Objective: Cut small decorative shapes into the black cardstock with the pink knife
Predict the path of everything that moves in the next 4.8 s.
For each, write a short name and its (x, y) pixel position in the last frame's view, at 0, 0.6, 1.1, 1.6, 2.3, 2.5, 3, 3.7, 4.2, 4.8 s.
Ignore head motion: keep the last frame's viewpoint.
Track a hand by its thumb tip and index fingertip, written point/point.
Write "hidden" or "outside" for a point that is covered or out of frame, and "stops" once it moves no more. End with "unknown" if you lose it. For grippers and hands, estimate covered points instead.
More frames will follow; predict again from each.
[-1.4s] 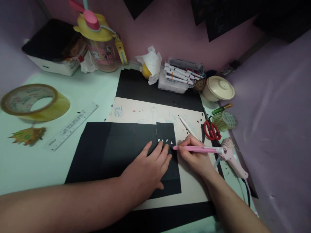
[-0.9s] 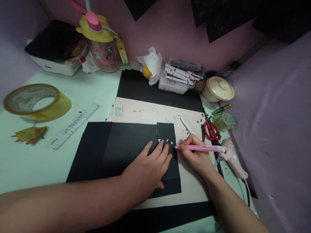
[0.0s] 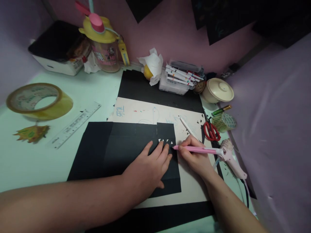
pink craft knife: (197, 150) (202, 147) (211, 145) (196, 148) (194, 149) (194, 149) (191, 153) stops
left hand: (163, 185)/(171, 155) (164, 185)/(171, 155) (170, 174)/(172, 145) (170, 173)/(172, 145) unknown
right hand: (180, 146)/(185, 150) (185, 142)/(189, 148) (191, 139)/(189, 136) (180, 138)/(179, 142) (178, 138)/(178, 142) (178, 139)/(178, 141) (176, 141)/(176, 142) stops

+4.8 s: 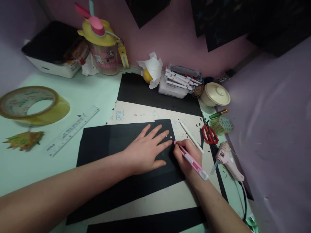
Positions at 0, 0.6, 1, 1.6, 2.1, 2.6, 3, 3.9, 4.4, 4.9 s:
pink craft knife: (191, 160) (188, 160) (184, 163) (186, 166) (191, 165) (190, 160) (189, 160) (188, 161) (187, 163) (189, 165)
black cardstock with small cutouts: (127, 161) (132, 177) stops
left hand: (167, 162)/(171, 141) (165, 156)/(170, 140) stops
right hand: (177, 145)/(176, 147) (175, 146)/(174, 147) (173, 146)/(174, 150) (175, 149)/(174, 153) (176, 149)/(176, 151) (176, 147)/(176, 147) (175, 147)/(176, 147) (174, 147)/(174, 147) (174, 147)/(175, 150) (175, 149)/(176, 152)

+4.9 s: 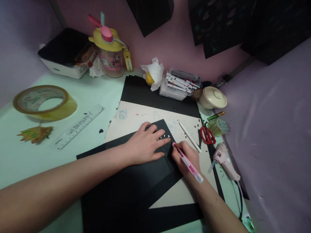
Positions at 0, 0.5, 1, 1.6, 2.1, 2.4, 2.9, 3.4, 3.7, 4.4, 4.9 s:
pink craft knife: (187, 162) (186, 159) (186, 158) (188, 156) (190, 152) (191, 151) (192, 151) (192, 151) (194, 153) (192, 152) (191, 152)
right hand: (174, 147)/(175, 150) (173, 146)/(174, 147) (174, 146)/(173, 145) (175, 145)/(175, 145) (176, 143)/(176, 145) (176, 142)/(176, 144) (177, 143)/(178, 145) (177, 143)/(177, 145) (179, 143)/(179, 143) (179, 144)/(176, 143) (177, 144)/(175, 143)

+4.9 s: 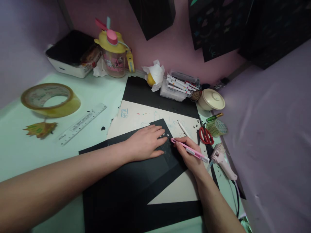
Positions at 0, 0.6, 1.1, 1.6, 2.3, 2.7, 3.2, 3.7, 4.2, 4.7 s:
pink craft knife: (190, 150) (186, 157) (188, 157) (189, 158) (186, 156) (190, 158) (186, 156) (191, 154) (188, 145) (181, 144)
right hand: (177, 143)/(174, 142) (175, 148)/(171, 145) (177, 148)/(172, 148) (177, 149)/(174, 149) (175, 148)/(172, 144) (177, 148)/(176, 149) (175, 148)/(172, 145) (178, 145)/(176, 141) (175, 140)/(175, 132) (172, 139)/(172, 131)

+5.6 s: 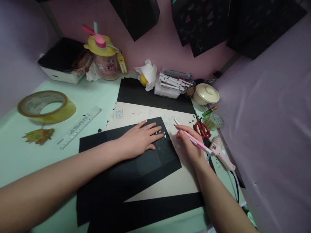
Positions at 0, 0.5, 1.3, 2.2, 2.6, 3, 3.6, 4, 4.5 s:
pink craft knife: (193, 139) (191, 140) (184, 140) (184, 141) (187, 139) (188, 139) (186, 140) stops
black cardstock with small cutouts: (127, 160) (121, 152) (121, 152) (121, 152) (121, 152) (122, 151) (121, 152) (121, 152) hidden
left hand: (155, 147)/(163, 136) (151, 147)/(161, 138) (150, 149)/(161, 139) (151, 149)/(161, 138) (150, 149)/(161, 138) (151, 153)/(164, 144) (152, 161)/(164, 145) (152, 161)/(164, 145) unknown
right hand: (180, 131)/(176, 127) (177, 135)/(175, 138) (172, 137)/(168, 138) (172, 137)/(168, 139) (174, 136)/(171, 138) (174, 138)/(172, 138) (171, 141)/(169, 141) stops

